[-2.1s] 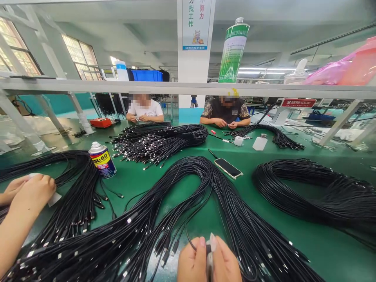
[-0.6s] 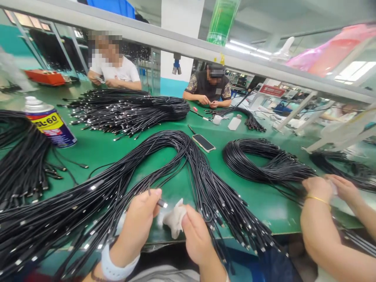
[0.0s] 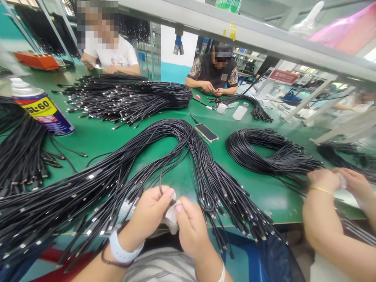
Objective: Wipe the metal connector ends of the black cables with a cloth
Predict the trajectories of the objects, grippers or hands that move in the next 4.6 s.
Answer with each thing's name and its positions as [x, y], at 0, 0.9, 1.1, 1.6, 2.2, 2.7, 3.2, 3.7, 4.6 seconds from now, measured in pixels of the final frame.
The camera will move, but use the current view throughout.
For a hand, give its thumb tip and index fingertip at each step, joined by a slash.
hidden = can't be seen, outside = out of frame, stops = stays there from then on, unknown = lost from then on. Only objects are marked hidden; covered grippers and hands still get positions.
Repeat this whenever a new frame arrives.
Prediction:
white wiping cloth: [171, 217] [185, 209] [185, 210] [178, 211] [265, 218] [277, 231] [259, 221] [248, 217] [247, 215]
small bunch of black cables: hidden hidden hidden hidden [205, 189] [200, 168] [196, 166] [192, 166] [196, 158]
left hand: [173, 189]/[164, 205] [175, 188]/[172, 205] [177, 191]/[176, 198] [180, 195]/[180, 196] [141, 178]/[132, 169] [204, 174]/[198, 174] [201, 176]/[198, 178] [199, 177]/[194, 179] [203, 164]/[201, 167]
right hand: [178, 202]/[179, 219] [196, 194]/[191, 207] [195, 194]/[190, 207] [186, 189]/[183, 204] [281, 208]/[280, 219] [301, 225]/[300, 238] [281, 212]/[275, 225] [268, 206]/[257, 219] [267, 203]/[260, 217]

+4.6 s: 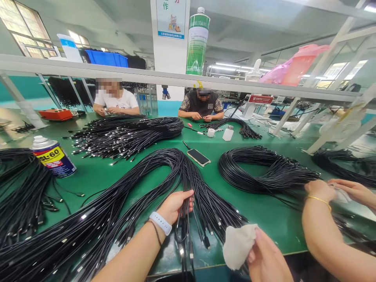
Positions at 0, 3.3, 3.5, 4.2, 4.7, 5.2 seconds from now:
white wiping cloth: [238, 245] hidden [201, 230] [197, 226] [197, 226] [200, 226]
small bunch of black cables: [186, 186] [179, 193] [179, 193] [181, 194] stops
left hand: [194, 192]/[192, 196] [190, 206]/[187, 209] [191, 206]/[188, 210] [194, 210]/[191, 213] stops

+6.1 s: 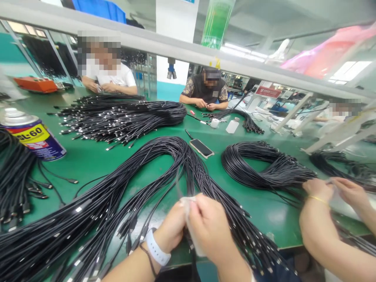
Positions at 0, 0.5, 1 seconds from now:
white wiping cloth: [190, 223] [207, 238] [222, 251]

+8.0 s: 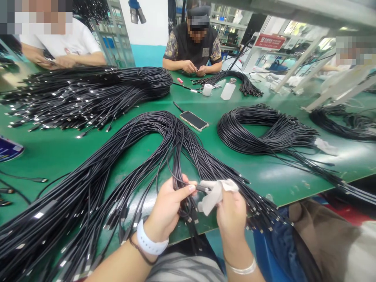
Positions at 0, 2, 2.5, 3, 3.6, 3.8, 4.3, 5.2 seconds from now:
white wiping cloth: [214, 195] [212, 199] [209, 199] [206, 200] [201, 199] [201, 201] [200, 201] [202, 212]
right hand: [220, 183]/[209, 185] [220, 194]/[218, 210] unknown

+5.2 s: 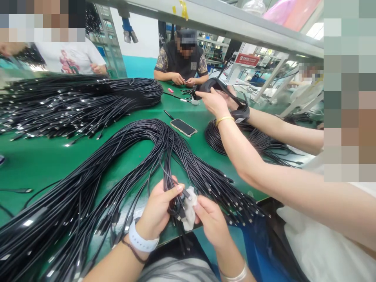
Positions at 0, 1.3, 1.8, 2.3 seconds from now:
white wiping cloth: [190, 208] [193, 211] [233, 223] [272, 234]
left hand: [184, 185]/[177, 181] [182, 183]/[183, 186] unknown
right hand: [193, 201]/[193, 216] [199, 192]/[201, 210] unknown

